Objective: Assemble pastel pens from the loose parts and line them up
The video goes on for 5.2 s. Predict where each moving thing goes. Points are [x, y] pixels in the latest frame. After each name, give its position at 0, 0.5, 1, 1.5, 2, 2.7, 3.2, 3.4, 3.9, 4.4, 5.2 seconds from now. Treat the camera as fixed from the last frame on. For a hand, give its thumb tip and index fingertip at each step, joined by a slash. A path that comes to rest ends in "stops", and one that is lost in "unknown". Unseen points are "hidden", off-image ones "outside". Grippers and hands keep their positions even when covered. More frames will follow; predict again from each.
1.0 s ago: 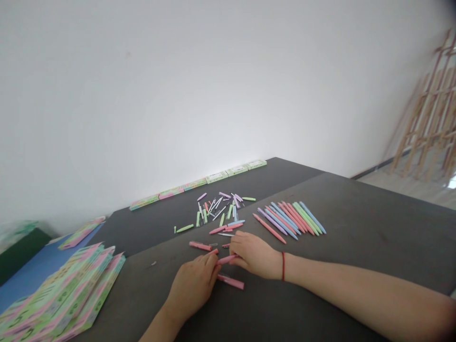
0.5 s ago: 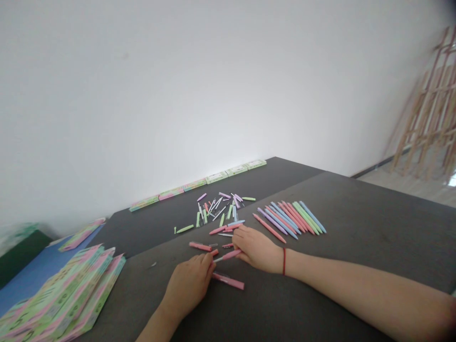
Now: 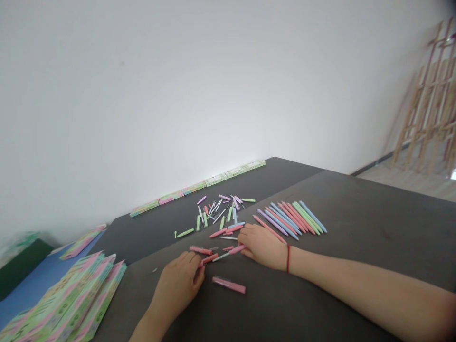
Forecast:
pink pen upper barrel with clip: [202, 265] [213, 265] [199, 265] [193, 272] [207, 264] [207, 264] [215, 278] [196, 286] [211, 267] [217, 268] [220, 269]
pink tapered pen front barrel: [237, 249] [236, 230] [241, 240] stops
left hand: [201, 267]/[203, 265] [203, 272]/[213, 257] [201, 264]/[203, 266] [189, 270]/[195, 271] [207, 262]/[206, 258] [204, 254]/[198, 248] [210, 282]/[207, 280] [193, 290]/[187, 290] [204, 271]/[203, 271] [202, 270]/[205, 270] [215, 276]/[216, 272]
right hand: [240, 250]/[241, 248] [235, 234]/[235, 236] [245, 238]/[243, 241] [243, 239]/[243, 241] [240, 239]/[240, 235] [230, 273]/[232, 261] [235, 259]/[235, 255] [235, 259]/[235, 253] [238, 254]/[238, 249] [244, 238]/[246, 240] [246, 253]/[246, 255]

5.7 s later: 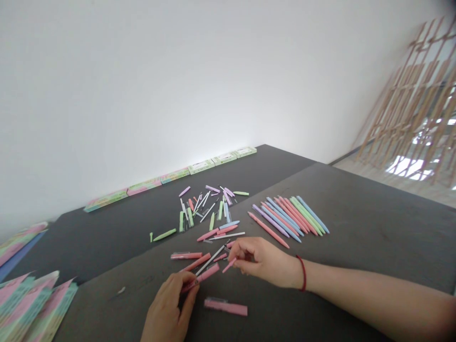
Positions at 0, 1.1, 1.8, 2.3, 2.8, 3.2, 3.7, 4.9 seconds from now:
pink pen upper barrel with clip: [204, 276] [204, 277] [206, 309] [190, 299] [189, 303] [188, 305] stops
small pink click plunger: [229, 265] [232, 258] [232, 258] [232, 256] [225, 280] [224, 288] [224, 287] [226, 291]
small clear click mechanism piece: hidden [240, 283] [221, 301] [209, 287] [209, 289] [210, 292] [213, 293] [215, 296]
left hand: [196, 287]/[197, 284] [201, 294]/[210, 278] [214, 307]/[215, 292] [201, 293]/[205, 293] [201, 294]/[204, 297] [205, 297]/[207, 302] [208, 297]/[210, 308] [206, 298]/[212, 317]
right hand: [235, 265]/[233, 264] [246, 283]/[242, 282] [223, 298]/[224, 295] [237, 257]/[233, 252] [236, 280]/[235, 277] [235, 288]/[233, 286] [235, 289]/[235, 286] [237, 294]/[238, 294]

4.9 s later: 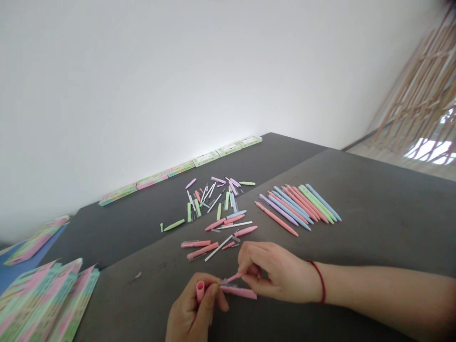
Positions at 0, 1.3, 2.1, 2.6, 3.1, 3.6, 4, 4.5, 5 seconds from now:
pink pen upper barrel with clip: [200, 291] [222, 237] [201, 264] [201, 262] [202, 262] [209, 270] [211, 280] [217, 271] [225, 264]
small pink click plunger: [234, 277] hidden [237, 253] [237, 254] [237, 253] [235, 258] stops
small clear click mechanism piece: [224, 281] hidden [224, 257] [224, 258] [223, 257] [227, 262] hidden hidden hidden
left hand: [216, 283]/[222, 300] [225, 237]/[224, 236] [219, 257]/[216, 262] [219, 257]/[217, 266] [221, 256]/[219, 266] [231, 264]/[227, 270] [230, 269]/[231, 277] [228, 265]/[220, 246] [227, 269]/[230, 270]
right hand: [245, 280]/[246, 280] [244, 219]/[248, 221] [246, 258]/[246, 255] [246, 258]/[246, 257] [245, 258]/[246, 257] [240, 261]/[241, 260] [238, 260]/[243, 261] [236, 256]/[238, 258] [237, 263]/[239, 261]

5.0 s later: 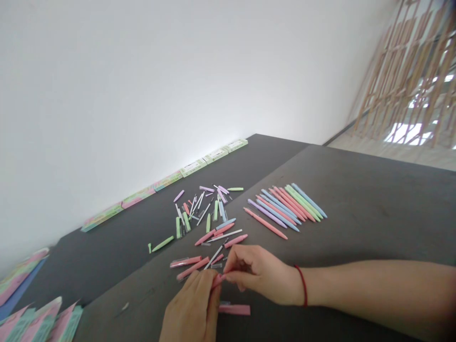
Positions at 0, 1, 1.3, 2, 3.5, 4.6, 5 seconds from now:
pink pen upper barrel with clip: [215, 282] [188, 272] [186, 273] [182, 273] hidden hidden [184, 303]
white ink refill: [214, 256] [214, 256] [214, 256] [214, 256] [227, 273] [213, 266] [202, 270]
left hand: [218, 288]/[221, 287] [192, 271]/[201, 272] [189, 269]/[198, 276] [185, 269]/[195, 273] [216, 279]/[221, 281] [205, 276]/[211, 274] [198, 281]/[200, 298]
right hand: [226, 281]/[229, 278] [242, 242]/[242, 239] [244, 240]/[243, 238] [216, 248]/[218, 244] [240, 268]/[241, 269] [237, 249]/[236, 247] [229, 256]/[230, 256]

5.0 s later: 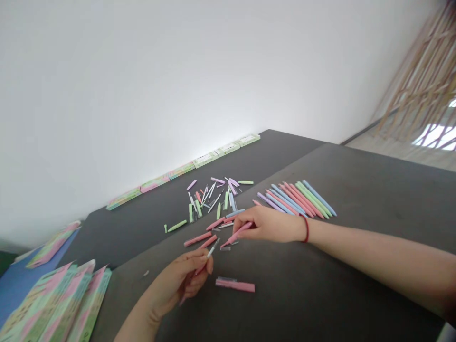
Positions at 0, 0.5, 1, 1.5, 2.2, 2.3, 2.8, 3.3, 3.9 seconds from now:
pink pen upper barrel with clip: [196, 274] [194, 282] [216, 268] [223, 265] [220, 260] [220, 260] [220, 261] [219, 260] [196, 229]
pink tapered pen front barrel: [240, 231] [236, 236] [234, 252] [235, 254] [234, 253] [233, 254] [230, 257] [231, 254] [225, 241]
white ink refill: [212, 250] [215, 258] hidden hidden hidden hidden hidden hidden hidden
left hand: [209, 258]/[209, 272] [216, 261]/[215, 276] [227, 265]/[225, 280] [225, 265]/[231, 273] [218, 260]/[221, 256] [217, 261]/[220, 255] [218, 260]/[220, 261] [216, 260]/[218, 262] [170, 235]/[164, 220]
right hand: [238, 238]/[238, 240] [238, 242]/[234, 242] [233, 257]/[229, 257] [229, 265]/[232, 259] [233, 263]/[231, 251] [232, 259]/[234, 252] [232, 252]/[239, 266] [233, 262]/[232, 251] [227, 239]/[229, 257]

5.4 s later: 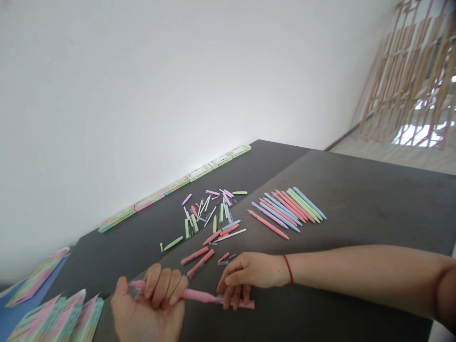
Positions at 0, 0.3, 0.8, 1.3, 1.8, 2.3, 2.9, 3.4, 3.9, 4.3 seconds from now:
pink pen upper barrel with clip: [160, 290] [187, 278] [231, 223] [256, 224] [253, 214] [258, 216] stops
pink tapered pen front barrel: [201, 296] [220, 282] [246, 234] [266, 232] [271, 230] [275, 228] stops
pink pen upper barrel with clip: [238, 303] [238, 303] [238, 303] [238, 303] [238, 303] [238, 303] [238, 291] [221, 272] [210, 270] [213, 265]
small pink click plunger: hidden hidden hidden hidden [219, 242] [219, 242] [219, 242] [216, 248] [213, 254] [217, 262]
left hand: [134, 271]/[142, 300] [169, 265]/[176, 286] [160, 270]/[170, 259] [174, 270]/[187, 265] [181, 269]/[195, 271] [170, 268]/[183, 278] [237, 292]/[234, 296] [223, 274]/[223, 278] [217, 272]/[217, 258] [219, 273]/[220, 259]
right hand: [222, 285]/[222, 297] [225, 314]/[227, 297] [246, 235]/[259, 242] [267, 231]/[275, 229] [261, 217]/[258, 213] [232, 238]/[231, 237] [231, 239]/[230, 237] [222, 256]/[225, 254] [224, 264]/[222, 264] [228, 273]/[225, 274]

